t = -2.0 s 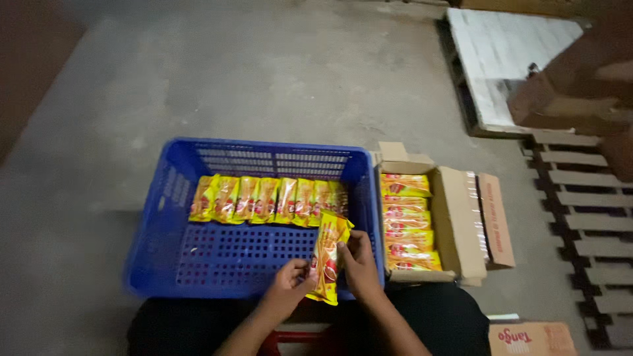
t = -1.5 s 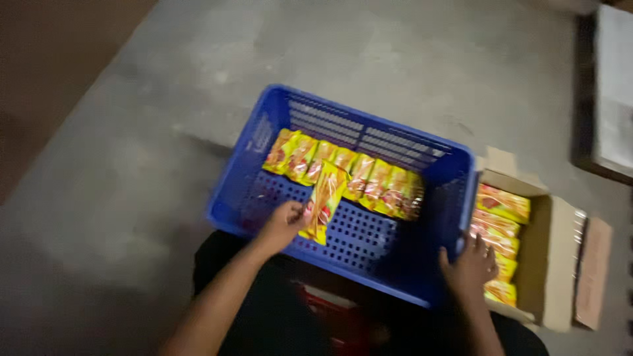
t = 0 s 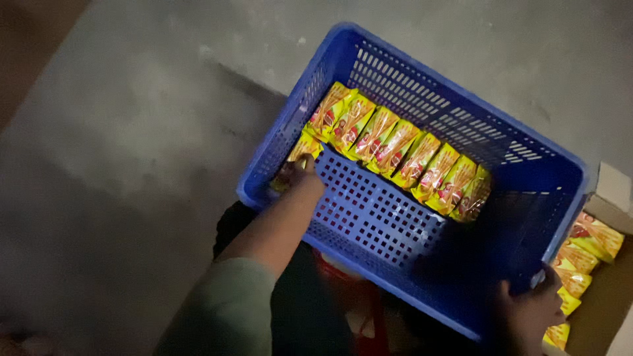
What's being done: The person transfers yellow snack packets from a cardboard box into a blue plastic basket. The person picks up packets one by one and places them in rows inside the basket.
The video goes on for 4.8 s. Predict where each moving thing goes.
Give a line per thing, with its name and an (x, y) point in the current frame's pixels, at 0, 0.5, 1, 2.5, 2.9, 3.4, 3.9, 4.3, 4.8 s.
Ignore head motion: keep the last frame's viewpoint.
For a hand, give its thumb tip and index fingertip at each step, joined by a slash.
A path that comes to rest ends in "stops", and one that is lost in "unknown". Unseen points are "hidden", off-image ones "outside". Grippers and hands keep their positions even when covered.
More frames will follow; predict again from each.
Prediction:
yellow snack packet: (556, 336) (556, 336) (556, 336) (554, 327) (582, 335) outside outside (430, 259) (325, 172)
left hand: (301, 187)/(287, 176) (343, 137)/(323, 122) (313, 191)/(304, 179) (395, 252)/(386, 260) (396, 252)/(388, 263) (401, 259)/(394, 267) (488, 351)/(479, 321) (411, 274)/(408, 261) (321, 190)/(306, 179)
right hand: (503, 290)/(543, 272) (504, 289)/(543, 274) (505, 288)/(545, 273) (565, 347)/(565, 347) (597, 342)/(595, 349) outside (585, 348)/outside (520, 293)/(541, 285) (499, 287)/(539, 280)

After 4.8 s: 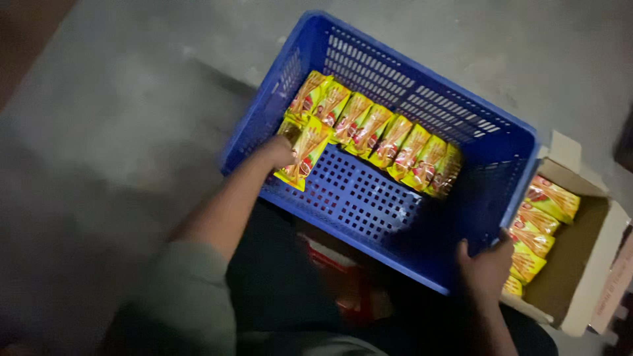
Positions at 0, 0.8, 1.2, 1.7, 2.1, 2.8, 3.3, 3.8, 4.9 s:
yellow snack packet: hidden hidden hidden hidden hidden hidden hidden (532, 264) (548, 251)
left hand: (302, 169)/(287, 161) (293, 163)/(291, 166) (295, 150)/(299, 145) (284, 167)/(311, 144) (292, 166)/(312, 143) (305, 200)/(306, 193) (382, 228)/(371, 230) (388, 231)/(377, 228) (375, 228)/(371, 230)
right hand: (465, 245)/(501, 236) (466, 245)/(501, 238) (465, 247)/(501, 238) (465, 246)/(503, 239) (464, 247)/(502, 238) (464, 246)/(500, 239) (469, 244)/(500, 233) (505, 255)/(512, 250) (542, 255)/(532, 261)

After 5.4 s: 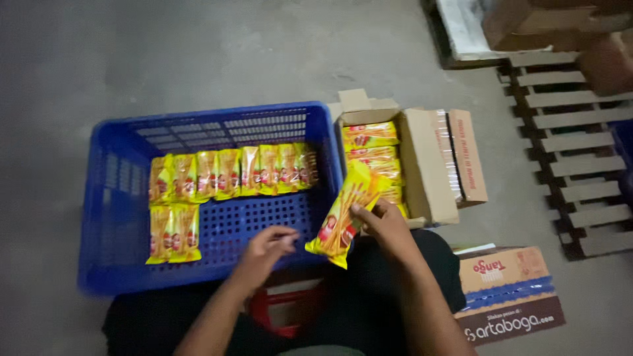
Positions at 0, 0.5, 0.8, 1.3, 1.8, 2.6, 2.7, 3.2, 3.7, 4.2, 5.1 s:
yellow snack packet: (345, 215) (296, 236) (224, 223) (200, 217) (206, 231) (211, 227) (212, 228) (213, 228) (207, 222) stops
left hand: (286, 243)/(292, 237) (295, 258)/(292, 250) (226, 240)/(226, 241) (195, 239)/(198, 231) (204, 243)/(195, 250) (211, 251)/(208, 215) (207, 261)/(214, 218) (209, 256)/(211, 217) (242, 254)/(245, 249) (237, 254)/(237, 254) (235, 253)/(235, 258)
right hand: (353, 212)/(355, 215) (327, 219)/(321, 213) (325, 218)/(341, 193) (320, 219)/(337, 207) (318, 217)/(333, 208) (319, 219)/(333, 210) (320, 219)/(333, 210) (318, 218)/(330, 207) (323, 221)/(332, 206) (344, 206)/(346, 194) (380, 180)/(376, 181)

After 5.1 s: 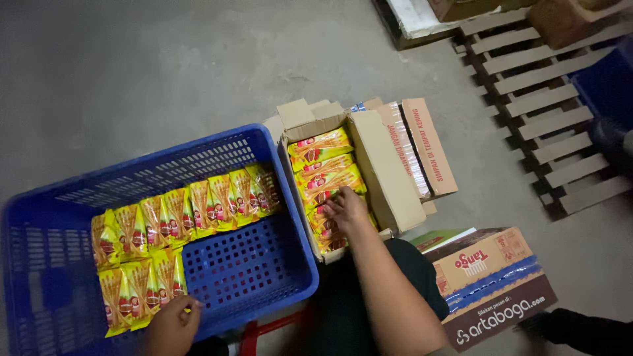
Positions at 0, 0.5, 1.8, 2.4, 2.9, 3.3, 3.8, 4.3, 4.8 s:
yellow snack packet: (333, 186) (332, 181) (234, 291) (168, 272) (197, 276) (196, 275) (187, 280) (194, 276) (195, 274)
left hand: (198, 310)/(200, 315) (197, 311)/(200, 315) (231, 324)/(237, 304) (171, 297)/(170, 288) (193, 296)/(190, 287) (194, 297)/(190, 295) (193, 313)/(178, 265) (204, 307)/(185, 259) (191, 293)/(180, 268)
right hand: (343, 193)/(341, 193) (331, 192)/(336, 202) (243, 301)/(241, 293) (288, 251)/(293, 220) (293, 249)/(300, 228) (288, 248)/(293, 228) stops

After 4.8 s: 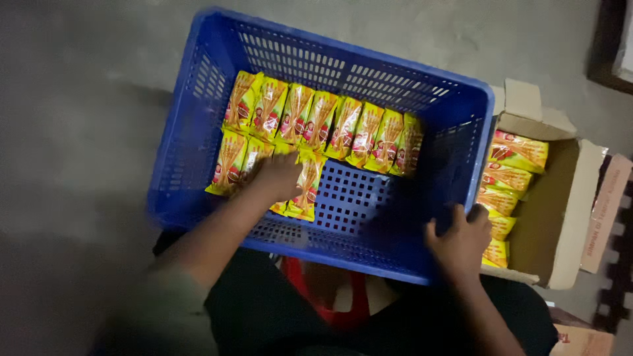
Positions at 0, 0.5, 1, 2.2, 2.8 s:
left hand: (302, 199)/(300, 169) (335, 239)/(328, 229) (327, 237)/(323, 234) (299, 221)/(295, 228) (306, 223)/(298, 232)
right hand: (433, 227)/(453, 218) (434, 227)/(450, 214) (444, 224)/(458, 207) (529, 166)/(531, 153) (526, 168)/(532, 182)

